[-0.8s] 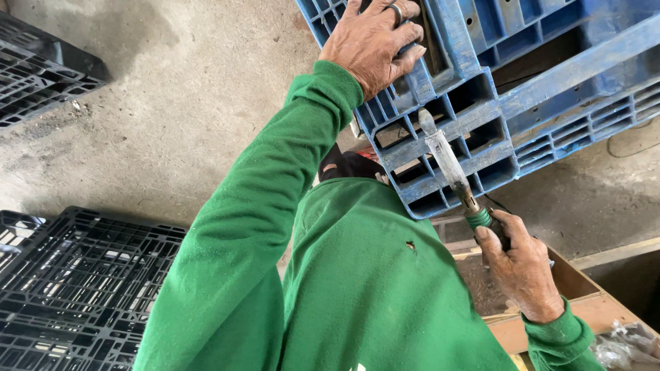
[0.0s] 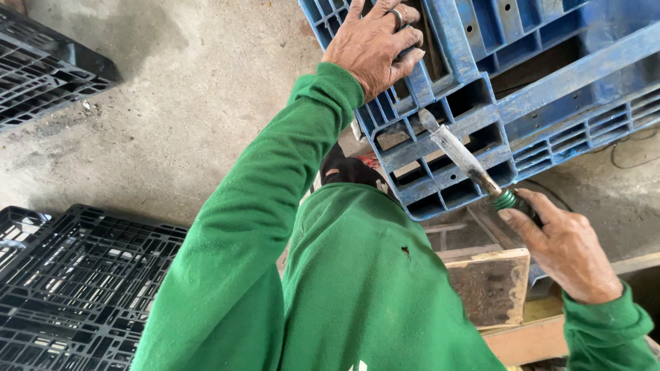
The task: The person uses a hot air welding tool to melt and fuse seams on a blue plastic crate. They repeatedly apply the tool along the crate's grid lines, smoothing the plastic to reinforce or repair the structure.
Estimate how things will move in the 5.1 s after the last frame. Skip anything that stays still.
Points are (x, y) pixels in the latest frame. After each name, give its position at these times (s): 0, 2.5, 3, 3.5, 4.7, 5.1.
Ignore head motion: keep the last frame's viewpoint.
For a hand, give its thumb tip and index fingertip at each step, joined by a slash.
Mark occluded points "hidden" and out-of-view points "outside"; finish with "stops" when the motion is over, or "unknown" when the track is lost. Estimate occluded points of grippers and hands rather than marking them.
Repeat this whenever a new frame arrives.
soldering iron style welding tool with green and black handle: (491, 188) (527, 177) (548, 122) (560, 106) (553, 141) (547, 150)
left hand: (419, 54)/(416, 36) (423, 44)/(406, 17) (422, 40)/(403, 16) (422, 39)/(405, 13) stops
right hand: (508, 216)/(519, 195) (551, 209)/(548, 201) (587, 142)/(588, 132) (607, 116)/(602, 105) (594, 157)/(590, 156) (584, 170)/(581, 169)

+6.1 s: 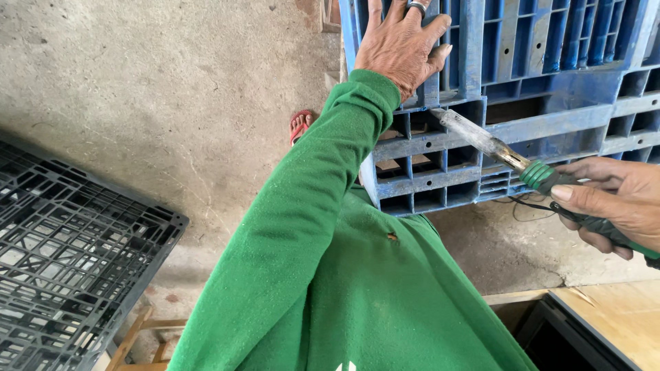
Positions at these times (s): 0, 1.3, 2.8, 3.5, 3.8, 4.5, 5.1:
soldering iron style welding tool with green and black handle: (527, 169) (526, 198) (425, 196) (420, 201) (421, 202) (463, 218) (522, 169)
left hand: (445, 48)/(440, 21) (451, 29)/outside (457, 40)/(441, 32) (452, 41)/(435, 33) stops
right hand: (555, 188)/(552, 183) (518, 245)/(516, 223) (429, 223)/(398, 215) (425, 224)/(396, 216) (426, 224)/(398, 217) (456, 260)/(474, 227) (529, 205)/(548, 171)

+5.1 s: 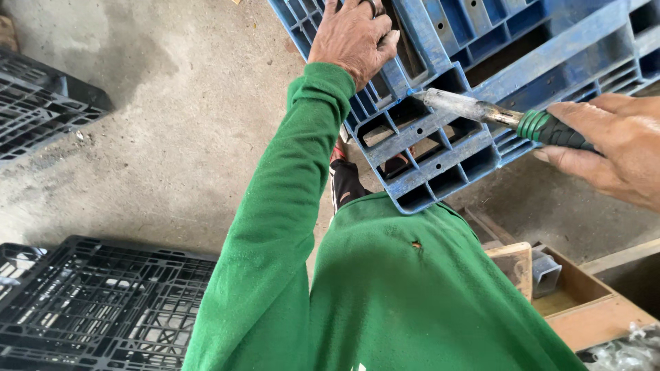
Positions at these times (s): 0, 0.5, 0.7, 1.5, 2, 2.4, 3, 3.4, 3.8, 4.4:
soldering iron style welding tool with green and black handle: (520, 122) (558, 97) (536, 144) (470, 176) (465, 184) (464, 185) (468, 178) (467, 187) (468, 183) (463, 188)
right hand: (543, 155)/(551, 112) (578, 142)/(571, 117) (566, 176)/(551, 174) (492, 191)/(473, 206) (489, 194)/(459, 205) (485, 203)/(466, 205) (486, 209)/(467, 205) (484, 209)/(471, 215) (483, 208)/(467, 208) (484, 211)/(465, 214)

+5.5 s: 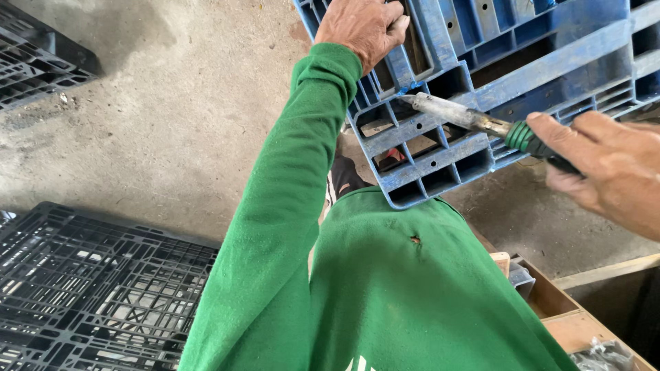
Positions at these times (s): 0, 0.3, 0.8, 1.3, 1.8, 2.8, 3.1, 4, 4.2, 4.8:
soldering iron style welding tool with green and black handle: (507, 131) (517, 118) (516, 124) (512, 120) (527, 121) (457, 180) (444, 190) (474, 181) (414, 178) (268, 205)
left hand: (406, 19)/(389, 23) (406, 20)/(390, 21) (406, 19)/(390, 25) (407, 19)/(390, 27) (406, 19)/(391, 26) (404, 18)/(387, 22) (406, 19)/(391, 20) (405, 25)/(408, 15) (401, 27)/(413, 8) (399, 22)/(404, 0)
right hand: (551, 166)/(539, 118) (569, 149)/(546, 101) (554, 162)/(544, 112) (562, 154)/(538, 108) (574, 154)/(554, 111) (470, 207)/(453, 202) (457, 215)/(441, 211) (459, 216)/(454, 199) (394, 204)/(389, 191) (250, 225)/(268, 214)

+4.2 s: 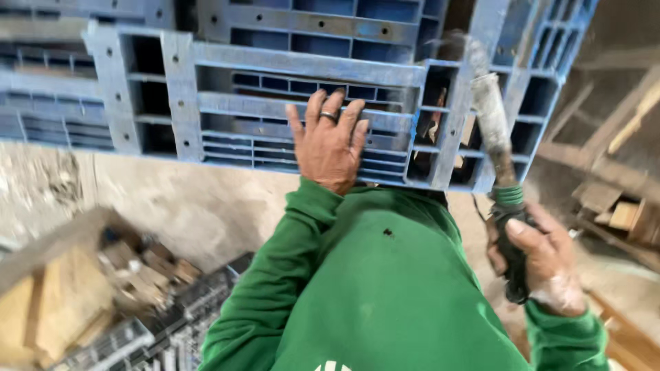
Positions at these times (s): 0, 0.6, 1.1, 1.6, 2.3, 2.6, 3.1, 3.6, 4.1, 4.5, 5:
soldering iron style welding tool with green and black handle: (505, 181) (424, 278) (417, 286) (434, 282) (431, 277) (432, 268) (399, 265) (354, 240) (337, 233) (340, 218) (350, 210)
left hand: (369, 120)/(362, 100) (364, 116)/(351, 97) (369, 111)/(354, 95) (372, 109)/(357, 93) (367, 109)/(354, 95) (368, 108)/(356, 93) (363, 118)/(364, 87) (357, 126)/(359, 93) (356, 125)/(355, 96) (356, 124)/(357, 95) (377, 110)/(370, 103)
right hand: (514, 227)/(498, 205) (430, 307)/(431, 282) (441, 313)/(427, 293) (466, 302)/(442, 296) (465, 297)/(440, 299) (470, 287)/(440, 289) (396, 294)/(378, 275) (359, 275)/(334, 244) (337, 256)/(316, 236) (330, 239)/(311, 224) (332, 224)/(312, 225)

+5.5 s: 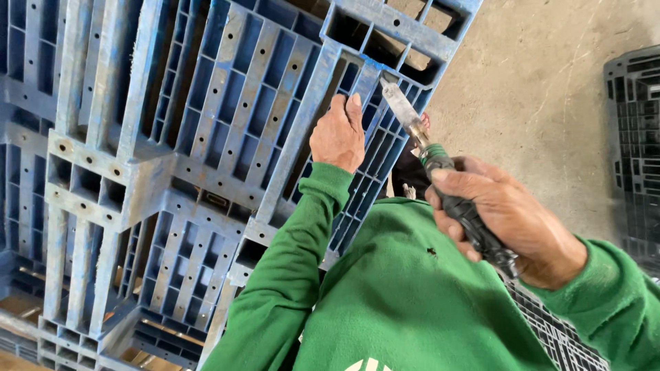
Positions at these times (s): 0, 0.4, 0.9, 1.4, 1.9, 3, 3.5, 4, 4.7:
soldering iron style welding tool with green and black handle: (433, 154) (444, 153) (448, 152) (452, 147) (449, 148) (431, 161) (446, 140) (444, 167) (413, 183)
right hand: (444, 173)/(441, 196) (462, 168)/(458, 201) (479, 165)/(466, 191) (489, 162)/(458, 176) (488, 160)/(481, 186) (460, 178)/(418, 182) (490, 155)/(443, 164) (475, 187)/(429, 189) (433, 197)/(395, 203)

